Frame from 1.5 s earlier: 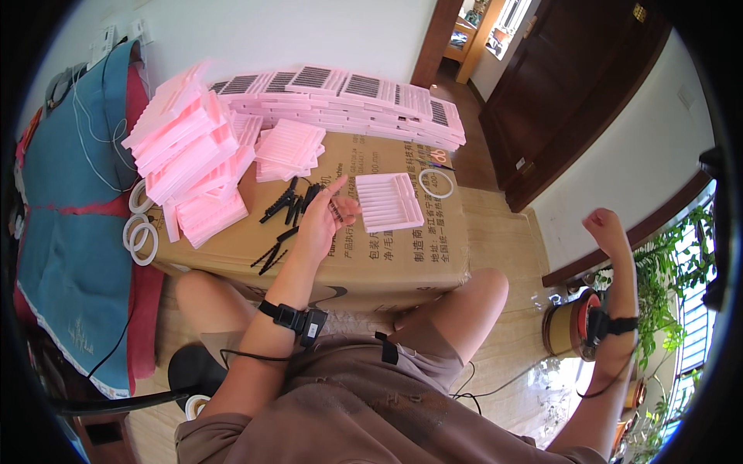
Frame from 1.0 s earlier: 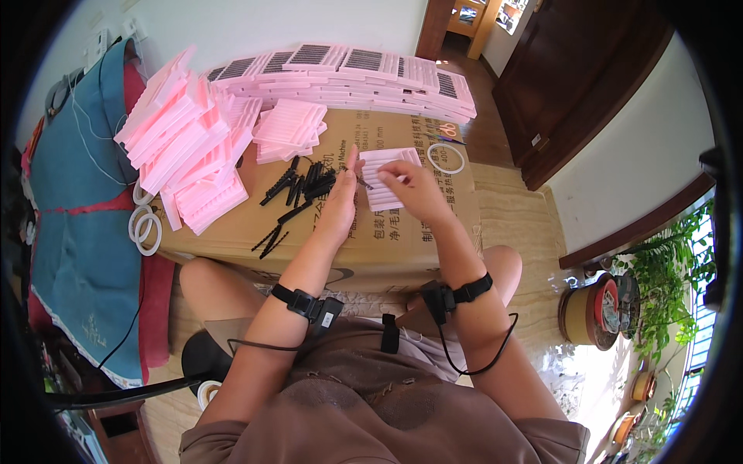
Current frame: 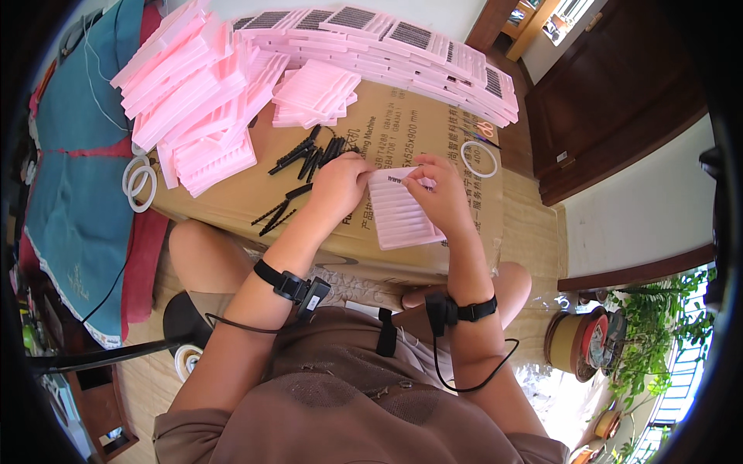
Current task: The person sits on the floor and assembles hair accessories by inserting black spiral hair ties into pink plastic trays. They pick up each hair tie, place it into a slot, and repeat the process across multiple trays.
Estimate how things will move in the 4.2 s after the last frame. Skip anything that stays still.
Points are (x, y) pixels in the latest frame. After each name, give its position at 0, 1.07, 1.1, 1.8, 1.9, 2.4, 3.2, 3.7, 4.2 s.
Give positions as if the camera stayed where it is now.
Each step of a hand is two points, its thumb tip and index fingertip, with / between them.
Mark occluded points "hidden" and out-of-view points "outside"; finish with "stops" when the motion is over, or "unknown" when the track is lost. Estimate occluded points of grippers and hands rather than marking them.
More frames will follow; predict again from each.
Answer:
pink plastic tray: (406, 208) (406, 222) (406, 222) (405, 222) (406, 222) (410, 222) stops
short bundle of black strips: hidden hidden hidden hidden hidden (373, 181) (369, 183) (355, 177) (341, 172)
left hand: (366, 173)/(372, 166) (369, 186)/(382, 179) (369, 186)/(382, 179) (377, 191)/(377, 185) (378, 191)/(376, 184) (379, 192)/(378, 183) (378, 190)/(378, 183) (340, 174)/(340, 167) (275, 211)/(266, 203)
right hand: (409, 182)/(413, 180) (399, 192)/(401, 192) (399, 191)/(401, 192) (400, 191)/(402, 191) (398, 191)/(401, 190) (418, 194)/(423, 193) (441, 195)/(432, 189) (412, 198)/(397, 193) (410, 190)/(401, 185)

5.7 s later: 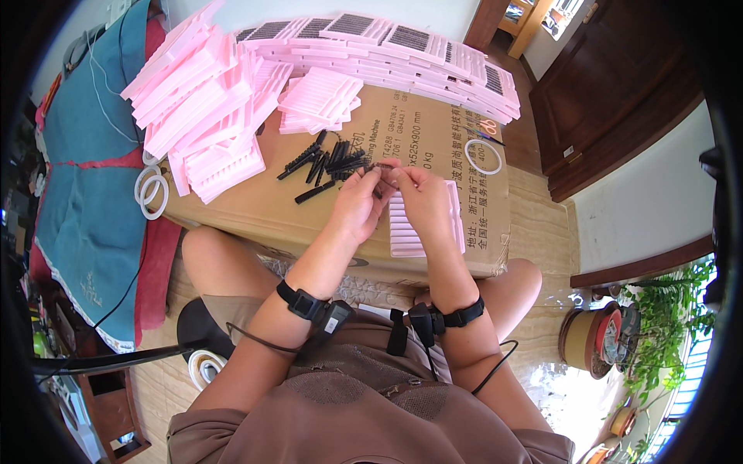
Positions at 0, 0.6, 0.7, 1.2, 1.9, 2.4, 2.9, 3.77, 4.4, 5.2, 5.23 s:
bundle of black strips: (374, 180) (377, 183) (377, 183) (377, 185) (386, 181) (385, 180) (383, 180) (382, 165) (365, 176) (378, 188) (378, 188)
black fringed strip: (387, 167) (410, 195) stops
black fringed strip: hidden hidden hidden hidden hidden hidden hidden hidden (418, 178) (409, 201) (409, 202)
left hand: (376, 167)/(392, 160) (382, 189)/(382, 186) (381, 190)/(383, 186) (382, 192)/(384, 187) (393, 195)/(384, 188) (392, 195)/(382, 190) (392, 195)/(383, 189) (387, 159)/(410, 152) (377, 176)/(377, 178) (383, 199)/(382, 193) (383, 199)/(382, 193)
right hand: (398, 171)/(395, 175) (419, 197)/(419, 194) (416, 198)/(417, 195) (415, 197)/(416, 195) (426, 202)/(431, 199) (428, 197)/(434, 200) (449, 202)/(436, 197) (392, 178)/(394, 178) (428, 182)/(432, 181) (410, 203)/(412, 200) (410, 203)/(412, 200)

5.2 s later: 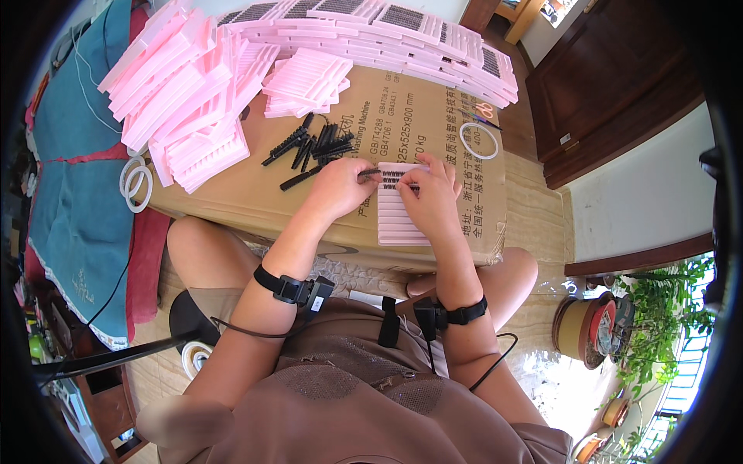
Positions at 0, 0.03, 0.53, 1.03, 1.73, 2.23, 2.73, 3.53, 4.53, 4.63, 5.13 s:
bundle of black strips: (368, 173) (368, 173) hidden hidden (378, 172) (376, 171) (376, 170) (368, 160) (376, 158) (380, 156) (353, 150)
black fringed strip: hidden hidden hidden hidden hidden hidden hidden hidden (389, 161) (390, 159) (419, 156)
right hand: (402, 188)/(404, 185) (402, 188)/(404, 185) (403, 188)/(404, 186) (403, 188)/(403, 185) (415, 195)/(421, 192) (424, 189)/(428, 190) (446, 187)/(440, 187) (402, 166)/(400, 161) (397, 159)/(394, 162) (395, 161)/(391, 163) (431, 168)/(430, 162)

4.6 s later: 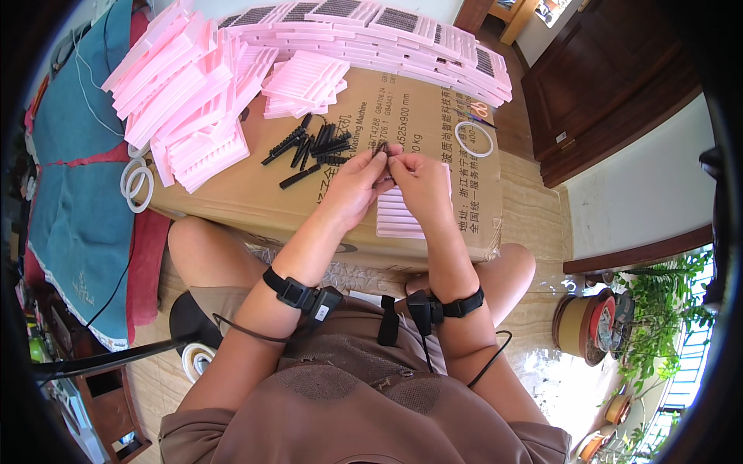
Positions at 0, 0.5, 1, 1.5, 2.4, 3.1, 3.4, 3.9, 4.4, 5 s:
bundle of black strips: (377, 154) (350, 149) (370, 172) (369, 173) (377, 174) (376, 173) (375, 173) (358, 157) (371, 163) (372, 178)
black fringed strip: (387, 157) (415, 154) (398, 186) stops
black fringed strip: hidden hidden hidden hidden hidden hidden hidden hidden (390, 146) (402, 192)
left hand: (380, 152)/(396, 151) (360, 150)/(367, 153) (376, 181)/(374, 175) (377, 184)/(374, 177) (383, 186)/(374, 177) (383, 186)/(371, 178) (383, 186)/(373, 177) (364, 141)/(381, 145) (373, 146)/(392, 145) (373, 187)/(376, 180)
right hand: (392, 159)/(388, 161) (427, 165)/(426, 160) (404, 186)/(404, 185) (403, 188)/(405, 186) (423, 193)/(428, 190) (432, 192)/(433, 192) (441, 195)/(425, 189) (413, 183)/(398, 176) (398, 155)/(395, 155) (408, 193)/(410, 190)

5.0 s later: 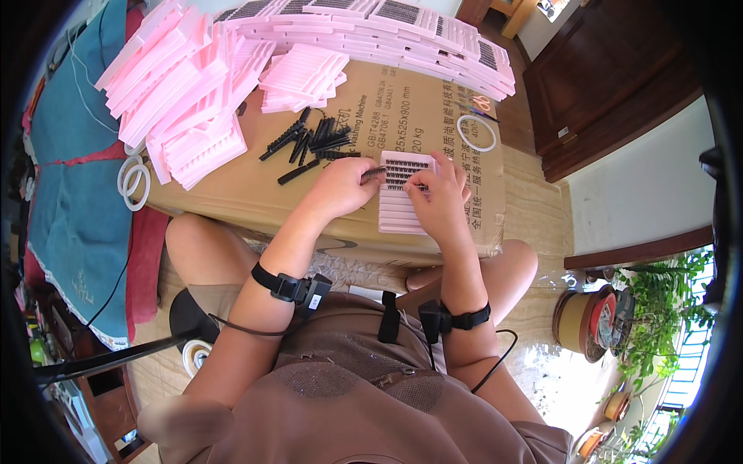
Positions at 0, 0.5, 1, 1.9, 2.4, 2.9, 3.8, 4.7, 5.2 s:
bundle of black strips: (373, 173) (373, 173) (378, 171) (376, 171) (376, 170) (368, 147) (363, 150) (373, 172) (374, 172)
black fringed strip: hidden hidden hidden hidden hidden hidden (414, 138) (403, 190) (402, 189)
left hand: (374, 182)/(376, 175) (375, 183)/(377, 176) (386, 187)/(377, 177) (385, 186)/(376, 177) (383, 186)/(374, 177) (369, 136)/(396, 130) (366, 140)/(385, 142) (376, 183)/(379, 179) (378, 187)/(379, 180)
right hand: (409, 188)/(411, 185) (408, 191)/(409, 190) (405, 195)/(411, 192) (430, 192)/(436, 193) (421, 194)/(405, 192) (383, 167)/(388, 164) (408, 156)/(402, 156) (411, 192)/(412, 189) (410, 191)/(411, 189)

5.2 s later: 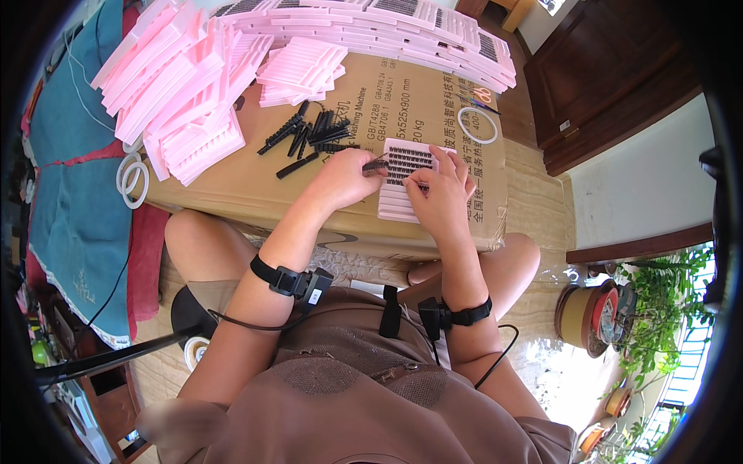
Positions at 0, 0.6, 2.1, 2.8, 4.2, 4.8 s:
bundle of black strips: (374, 165) (382, 164) (366, 146) (379, 148) (379, 169) (380, 168)
black fringed strip: hidden hidden hidden (399, 153) (411, 183) (409, 181)
left hand: (378, 180)/(380, 173) (389, 180)/(378, 173) (383, 154)/(384, 154) (387, 139)/(407, 135) (381, 179)/(384, 170) (384, 180)/(385, 171)
right hand: (410, 184)/(412, 182) (427, 190)/(434, 188) (421, 176)/(410, 173) (401, 145)/(395, 144) (420, 185)/(421, 182) (423, 184)/(423, 181)

